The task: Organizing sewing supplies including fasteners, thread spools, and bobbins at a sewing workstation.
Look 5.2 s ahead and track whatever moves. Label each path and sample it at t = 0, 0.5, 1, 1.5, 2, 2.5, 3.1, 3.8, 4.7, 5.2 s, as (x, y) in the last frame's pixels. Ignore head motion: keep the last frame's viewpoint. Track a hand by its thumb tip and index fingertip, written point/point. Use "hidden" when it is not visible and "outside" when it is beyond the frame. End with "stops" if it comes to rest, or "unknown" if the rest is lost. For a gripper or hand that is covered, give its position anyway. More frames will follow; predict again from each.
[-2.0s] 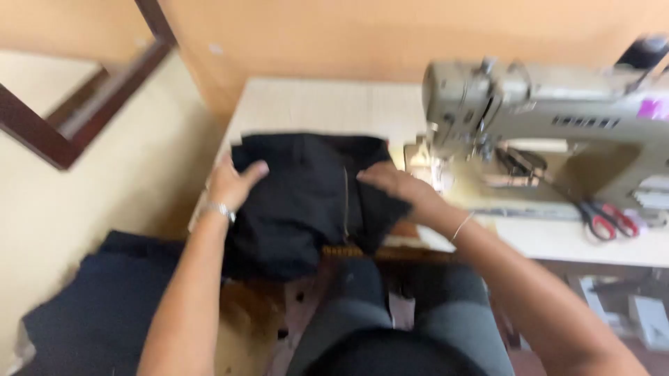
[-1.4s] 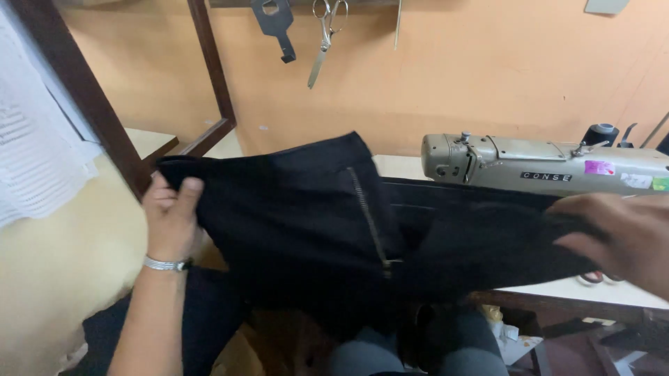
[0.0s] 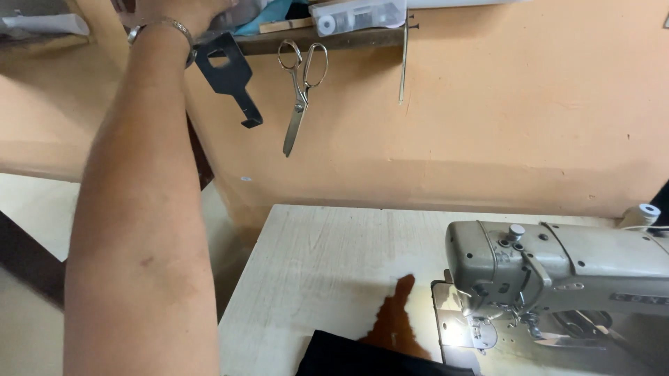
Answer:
clear tub of brown tags: (243, 154) (282, 271) (315, 371) (318, 367) (321, 358) (320, 357) (312, 350) (302, 349) (311, 356) (312, 352)
purple plastic lid: (232, 131) (275, 254) (313, 363) (314, 355) (354, 298) (339, 319) (339, 319) (342, 306) (300, 332) (305, 345)

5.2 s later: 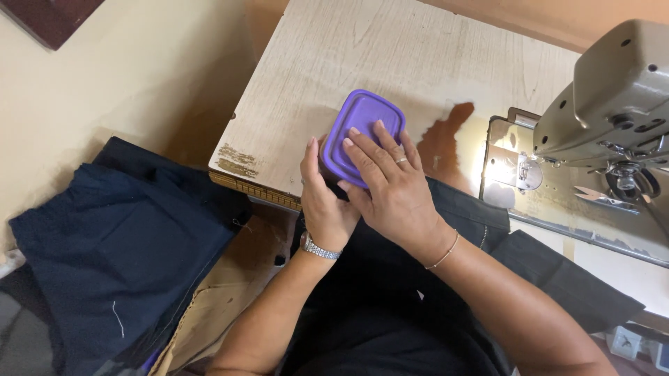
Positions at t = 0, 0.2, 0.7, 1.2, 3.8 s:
clear tub of brown tags: (353, 151) (356, 149) (367, 153) (473, 239) hidden
purple plastic lid: (364, 136) (367, 132) (364, 136) (389, 156) hidden
left hand: (357, 172)/(312, 141) (351, 173)/(316, 144) (351, 182)/(341, 141) (375, 197)/(345, 136) unknown
right hand: (338, 180)/(346, 143) (331, 184)/(350, 133) (337, 193)/(342, 145) (387, 186)/(406, 127) (385, 192)/(383, 177)

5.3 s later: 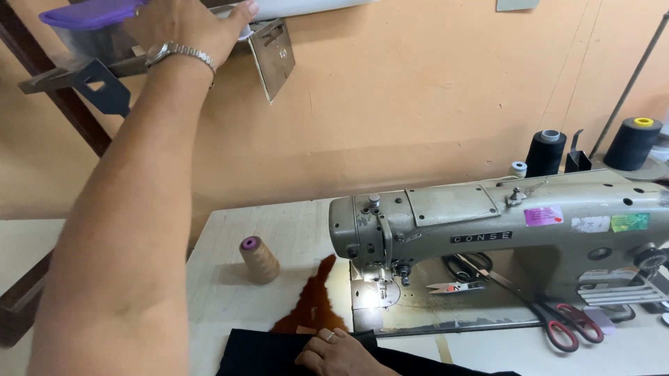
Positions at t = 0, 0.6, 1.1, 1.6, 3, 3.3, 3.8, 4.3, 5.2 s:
clear bobbin box: (235, 23) (189, 22) (212, 195) (276, 350) (297, 350) stops
left hand: (252, 4)/outside (188, 22)/(173, 12) (173, 243)/(168, 200) outside/(259, 356) (296, 369)/(220, 344) (296, 371)/(221, 345) (292, 371)/(221, 348) (293, 371)/(225, 346) (294, 366)/(228, 346)
right hand: (301, 367)/(297, 361) outside/(298, 362) (290, 367)/(291, 350) outside/(268, 328) (300, 306)/(298, 300) (305, 303)/(305, 304) (304, 306)/(300, 305) (318, 329)/(314, 320) (325, 355)/(305, 347)

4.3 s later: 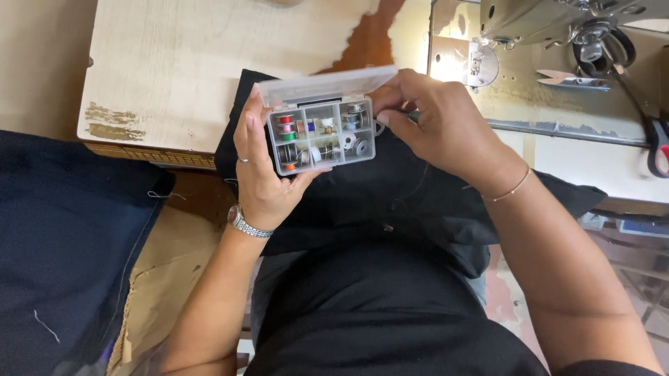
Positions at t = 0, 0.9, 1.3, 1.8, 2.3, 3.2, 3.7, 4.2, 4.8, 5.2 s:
tan thread cone: (284, 2) (284, 2) (284, 2) (284, 2) (284, 2) (284, 2) (284, 2) (284, 2) (370, 55) (369, 92)
clear bobbin box: (322, 134) (324, 134) (331, 136) (333, 140) (360, 141) hidden hidden hidden hidden hidden
left hand: (334, 159)/(252, 118) (338, 155)/(262, 120) (339, 153)/(271, 124) (338, 158)/(275, 124) (365, 160)/(331, 109) unknown
right hand: (385, 116)/(382, 102) (393, 152)/(370, 138) (388, 155)/(370, 146) (398, 154)/(400, 136) (394, 171)/(388, 129) (412, 138)/(413, 125) (427, 150)/(430, 133) (423, 150)/(427, 138) (391, 125)/(417, 37) (370, 118)/(387, 48)

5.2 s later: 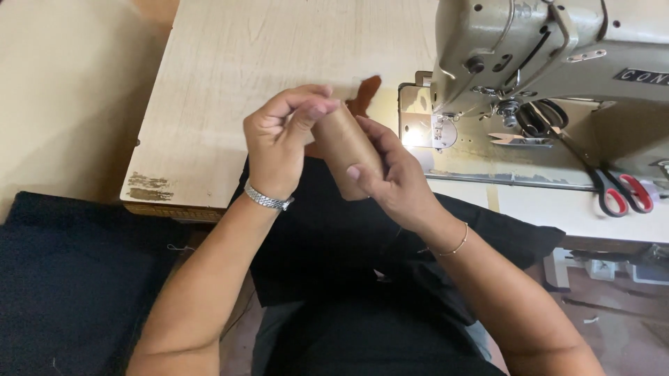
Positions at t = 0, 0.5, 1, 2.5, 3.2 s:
tan thread cone: (347, 151) (340, 152) (346, 143) (344, 158) (356, 87)
left hand: (323, 100)/(332, 104) (329, 121)/(328, 103) (339, 131)/(314, 118) (279, 124)/(286, 121) (254, 149)/(247, 144)
right hand: (347, 170)/(359, 119) (325, 183)/(351, 127) (327, 177)/(357, 120) (327, 190)/(349, 132) (340, 110)/(369, 70)

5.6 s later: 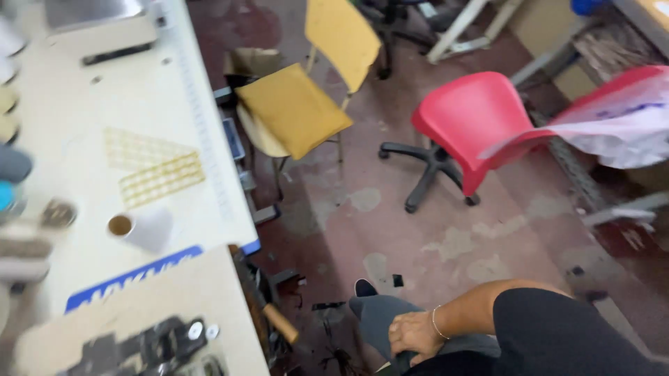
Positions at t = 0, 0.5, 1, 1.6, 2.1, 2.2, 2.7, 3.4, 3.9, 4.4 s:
pink swivel chair with plastic cover: (491, 125) (491, 125) (491, 125) (491, 125) (491, 125) (491, 125) (491, 125) (491, 125) (518, 141) (565, 171)
right hand: (412, 365)/(394, 355) (428, 278)/(420, 275) (452, 108)/(417, 117) (622, 26)/(592, 31) outside outside outside outside (663, 92)/outside outside

